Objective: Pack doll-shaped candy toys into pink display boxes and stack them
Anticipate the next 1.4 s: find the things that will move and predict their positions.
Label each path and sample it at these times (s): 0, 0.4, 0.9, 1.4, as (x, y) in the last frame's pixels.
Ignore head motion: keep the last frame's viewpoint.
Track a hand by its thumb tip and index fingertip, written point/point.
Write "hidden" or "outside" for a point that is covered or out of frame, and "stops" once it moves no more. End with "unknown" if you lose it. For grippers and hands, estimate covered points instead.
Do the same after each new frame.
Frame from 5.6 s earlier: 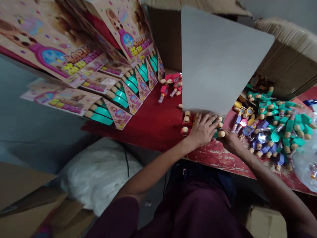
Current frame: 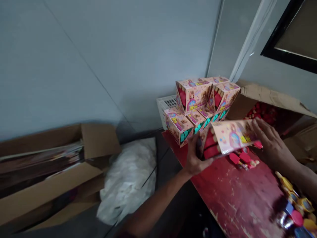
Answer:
pink display box filled with toys: (229, 139) (202, 101) (202, 105) (201, 106)
left hand: (214, 159)/(198, 133) (200, 117)/(183, 104) (200, 122)/(185, 108) (203, 126)/(188, 111)
right hand: (251, 144)/(254, 122) (246, 162)/(248, 147) unknown

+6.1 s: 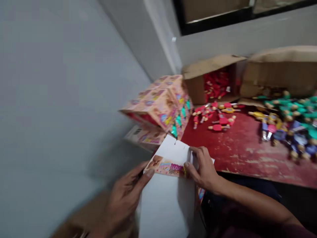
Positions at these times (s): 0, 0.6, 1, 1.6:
pink display box with white interior: (168, 188) (242, 162) (242, 152) (232, 185)
left hand: (153, 169)/(156, 155) (239, 164)/(234, 159) (218, 149)/(217, 146) (213, 173)/(215, 166)
right hand: (188, 163)/(190, 151) (270, 149)/(267, 151) (277, 148)/(274, 154) (235, 177)/(236, 192)

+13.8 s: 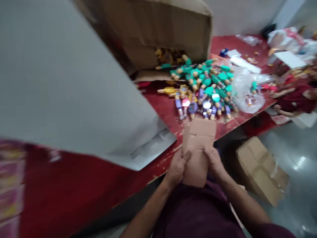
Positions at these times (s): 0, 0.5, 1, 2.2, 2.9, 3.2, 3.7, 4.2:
brown cardboard insert: (198, 152) (203, 160) (211, 154) (192, 166) (202, 148) (199, 151) (187, 153) (139, 149)
left hand: (192, 149)/(195, 145) (196, 148)/(197, 145) (206, 157)/(202, 150) (202, 153)/(203, 145) (187, 145)/(185, 140) (185, 146)/(180, 137) (170, 156)/(168, 142) (130, 161)/(114, 153)
right hand: (203, 147)/(196, 147) (206, 156)/(197, 150) (216, 145)/(208, 141) (200, 154)/(198, 153) (224, 142)/(218, 141) (218, 147)/(214, 146) (208, 149)/(204, 134) (174, 133)/(161, 126)

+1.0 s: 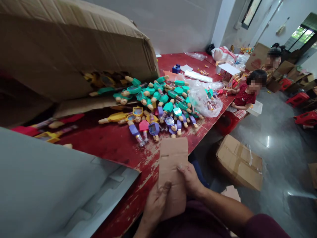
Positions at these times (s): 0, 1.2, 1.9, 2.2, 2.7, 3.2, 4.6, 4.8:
brown cardboard insert: (173, 177) (151, 205) (163, 174) (161, 179) (141, 192) (53, 226) (99, 205) (100, 204)
left hand: (172, 181)/(171, 173) (166, 179)/(168, 169) (142, 180)/(145, 172) (143, 180)/(139, 171) (121, 204)/(112, 189) outside (122, 192)/(113, 183) (131, 196)/(116, 183)
right hand: (177, 165)/(171, 162) (160, 183)/(163, 182) (190, 155)/(186, 156) (184, 163)/(183, 163) (176, 169)/(166, 156) (126, 170)/(100, 170) (133, 182)/(126, 175) (126, 187)/(119, 179)

